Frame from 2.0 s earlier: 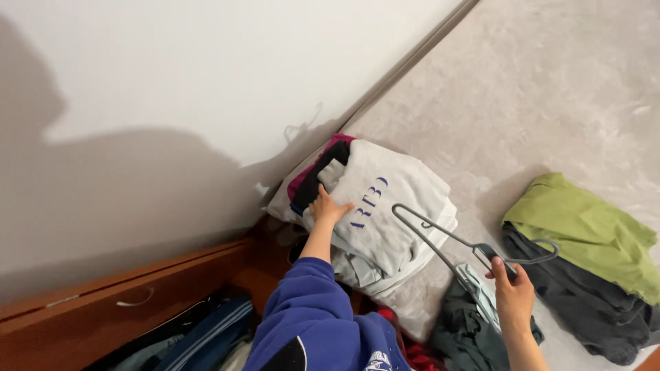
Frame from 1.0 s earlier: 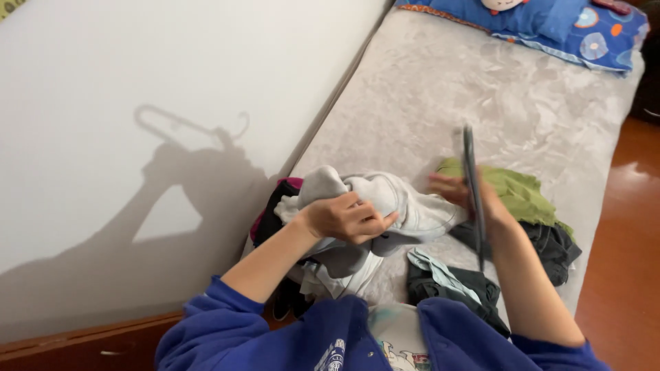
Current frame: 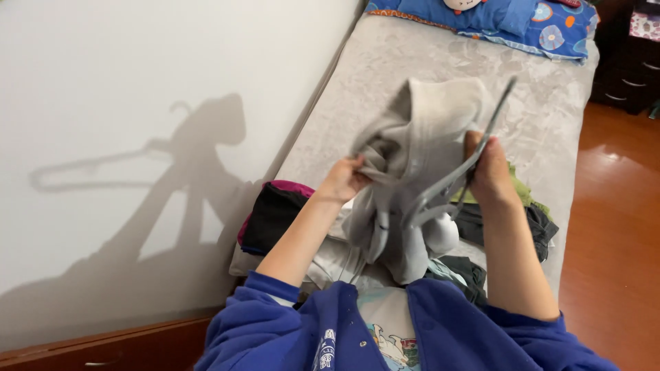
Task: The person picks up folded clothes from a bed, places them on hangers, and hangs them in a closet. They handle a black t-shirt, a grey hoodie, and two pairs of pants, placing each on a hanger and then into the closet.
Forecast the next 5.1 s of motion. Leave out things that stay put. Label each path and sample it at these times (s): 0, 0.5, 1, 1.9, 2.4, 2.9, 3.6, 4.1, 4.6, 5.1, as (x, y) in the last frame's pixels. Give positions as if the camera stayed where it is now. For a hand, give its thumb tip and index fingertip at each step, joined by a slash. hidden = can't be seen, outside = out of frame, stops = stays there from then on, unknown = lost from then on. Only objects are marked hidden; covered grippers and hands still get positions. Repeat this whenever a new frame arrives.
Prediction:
grey hoodie with navy lettering: (412, 170) (407, 188) (371, 191) (370, 206) (368, 199) (345, 196) (370, 204) (400, 188) (378, 192) (380, 206)
dark grey plastic hanger: (474, 165) (482, 172) (519, 127) (440, 150) (404, 169) (384, 200) (477, 164) (432, 174) (397, 181) (382, 157)
left hand: (365, 154)/(371, 155) (356, 176)/(351, 171) (353, 145)/(358, 146) (350, 133)/(348, 141) (291, 100)/(328, 116) (334, 118)/(326, 138) (321, 138)/(308, 162) (384, 138)/(352, 160) (329, 136)/(311, 161) (363, 110)/(352, 119)
right hand: (496, 133)/(477, 156) (512, 149)/(483, 170) (537, 129)/(515, 133) (436, 160)/(423, 164) (413, 184)/(426, 184) (400, 193)/(401, 155) (362, 172)/(353, 164) (352, 187)/(350, 183) (416, 177)/(415, 170) (355, 117)/(370, 108)

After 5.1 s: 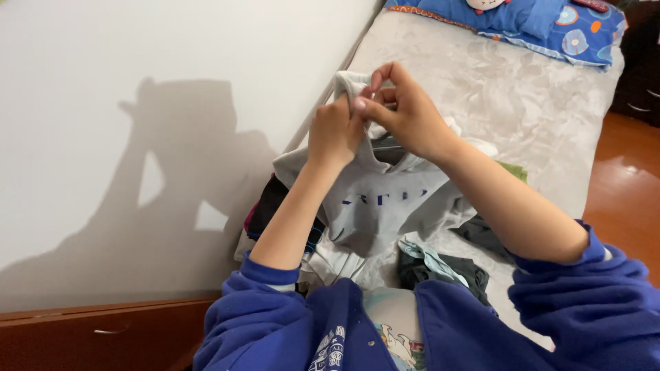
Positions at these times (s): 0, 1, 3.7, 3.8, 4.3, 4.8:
grey hoodie with navy lettering: (382, 196) (391, 161) (469, 227) (465, 231) (462, 259) (455, 229)
dark grey plastic hanger: (387, 147) (377, 100) (542, 212) (518, 227) (520, 276) (507, 228)
light grey sweatpants: (335, 263) (335, 263) (335, 263) (335, 263) (377, 233) (365, 220)
left hand: (368, 97)/(359, 108) (340, 122)/(319, 138) (368, 236)/(365, 230) (373, 236)/(366, 227) (386, 231)/(361, 214) (371, 221)/(361, 216)
right hand: (358, 103)/(374, 93) (470, 118)/(470, 100) (537, 206)/(536, 206) (523, 226)/(522, 227) (524, 275)/(521, 274) (510, 231)/(505, 228)

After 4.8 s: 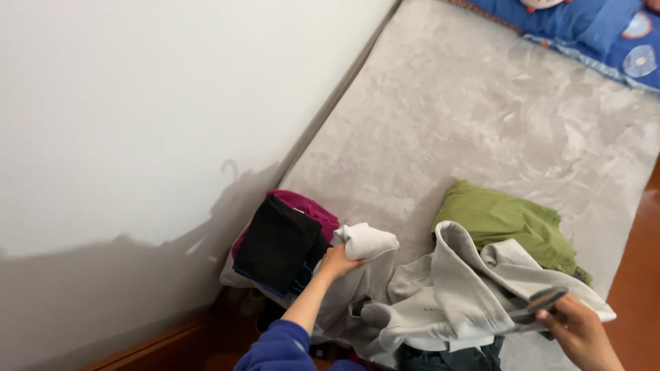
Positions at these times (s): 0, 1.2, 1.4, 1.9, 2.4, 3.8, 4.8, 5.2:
grey hoodie with navy lettering: (469, 294) outside outside outside outside (459, 356) outside outside
dark grey plastic hanger: (534, 307) (575, 361) outside outside outside (569, 329) (603, 286) outside
light grey sweatpants: (359, 258) (401, 218) (410, 243) (477, 289) (493, 309) (356, 268) (370, 361) (313, 254)
left hand: (366, 262)/(353, 250) (382, 208)/(379, 174) (405, 219)/(405, 180) (415, 229)/(422, 178) (429, 282)/(474, 268) (366, 171)/(358, 171) (560, 326)/(496, 258) outside/(315, 315)
right hand: (539, 313)/(531, 305) (623, 318)/(591, 285) (533, 323)/(558, 257) (584, 340)/(563, 346) (562, 324)/(548, 334) (586, 349)/(580, 327) (572, 291)/(563, 290) (438, 269)/(435, 214)

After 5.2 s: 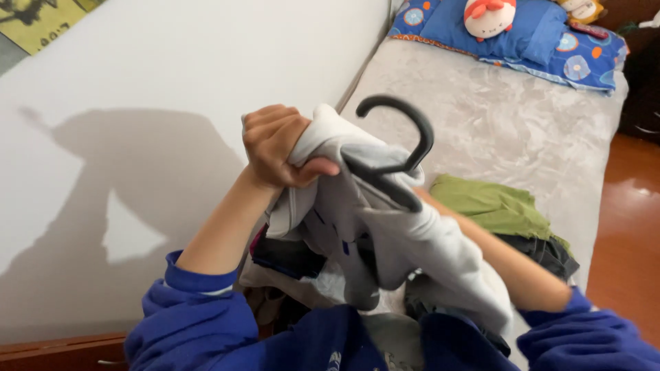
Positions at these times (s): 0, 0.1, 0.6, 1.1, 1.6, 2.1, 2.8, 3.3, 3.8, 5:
grey hoodie with navy lettering: (392, 237) (389, 243) (336, 257) (309, 266) (342, 254) (311, 172) (338, 181) (391, 177) (397, 161) (400, 181)
dark grey plastic hanger: (382, 180) (365, 189) (226, 212) (204, 196) (307, 179) (297, 81) (365, 92) (417, 79) (461, 57) (434, 81)
light grey sweatpants: (315, 155) (310, 156) (267, 161) (311, 149) (408, 153) (402, 137) (425, 156) (356, 113) (370, 98) (379, 98)
left hand: (336, 176)/(306, 143) (326, 188)/(297, 154) (197, 207)/(220, 182) (161, 145)/(190, 142) (268, 167)/(254, 165) (257, 68)/(231, 99) (310, 69)/(292, 99) (343, 127)/(347, 125) (317, 194)/(310, 185) (358, 174)/(355, 180)
right hand: (420, 204)/(415, 164) (407, 210)/(401, 176) (361, 201)/(360, 203) (383, 228)/(373, 211) (437, 93)/(461, 98) (438, 229)/(414, 203) (363, 97)/(370, 98) (421, 81)/(430, 83) (464, 59)/(471, 62) (434, 83)/(442, 84)

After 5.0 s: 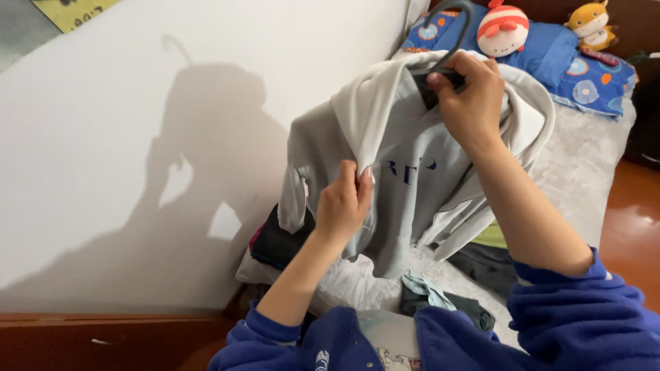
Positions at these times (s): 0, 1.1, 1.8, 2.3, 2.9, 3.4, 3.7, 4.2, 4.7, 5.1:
grey hoodie with navy lettering: (402, 175) (395, 176) (409, 188) (401, 182) (400, 200) (284, 359) outside outside outside outside
dark grey plastic hanger: (433, 76) (417, 91) (414, 107) (394, 105) (408, 124) (210, 336) outside outside outside outside
light grey sweatpants: (382, 93) (358, 93) (496, 126) (475, 106) (464, 136) (334, 244) outside outside outside outside
left hand: (363, 169)/(359, 175) (352, 138)/(337, 132) (394, 123)/(363, 109) (373, 123)/(344, 115) (379, 136)/(349, 120) (250, 251)/(192, 260) outside outside outside outside
right hand: (433, 79)/(441, 79) (420, 89)/(429, 87) (406, 109)/(416, 98) (471, 107)/(485, 93) (463, 153)/(465, 122) (387, 170)/(345, 134) (272, 267)/(203, 260) outside outside outside

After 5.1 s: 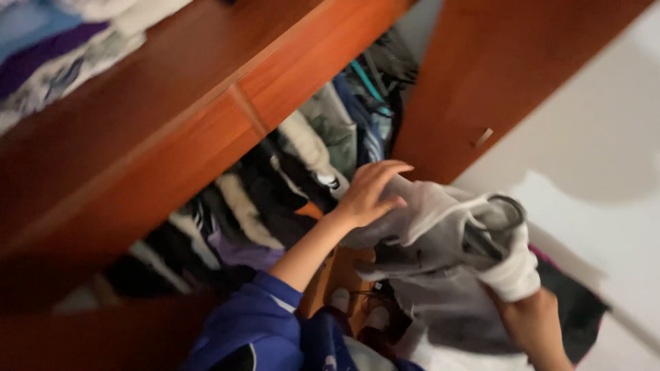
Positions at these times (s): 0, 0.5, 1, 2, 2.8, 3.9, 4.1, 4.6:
grey hoodie with navy lettering: (438, 247) (404, 225) (392, 217) (312, 187) (287, 135) (233, 18) stops
dark grey plastic hanger: (483, 239) (445, 207) (424, 189) (300, 138) (275, 128) hidden hidden hidden
light grey sweatpants: (510, 270) (448, 228) (421, 210) (338, 195) (318, 182) (275, 96) stops
white fleece jacket: (307, 147) (307, 147) (292, 147) (274, 184) (276, 167) (238, 126) stops
blue garment with white stripes: (363, 122) (363, 122) (363, 122) (363, 122) (363, 122) (363, 122) (346, 129) (325, 153)
left hand: (404, 202)/(409, 169) (345, 192)/(332, 175) (312, 163)/(304, 152) (315, 199)/(298, 184) (293, 174)/(282, 163) (301, 141)/(308, 119) (338, 102)/(343, 87) (304, 140)/(305, 129)

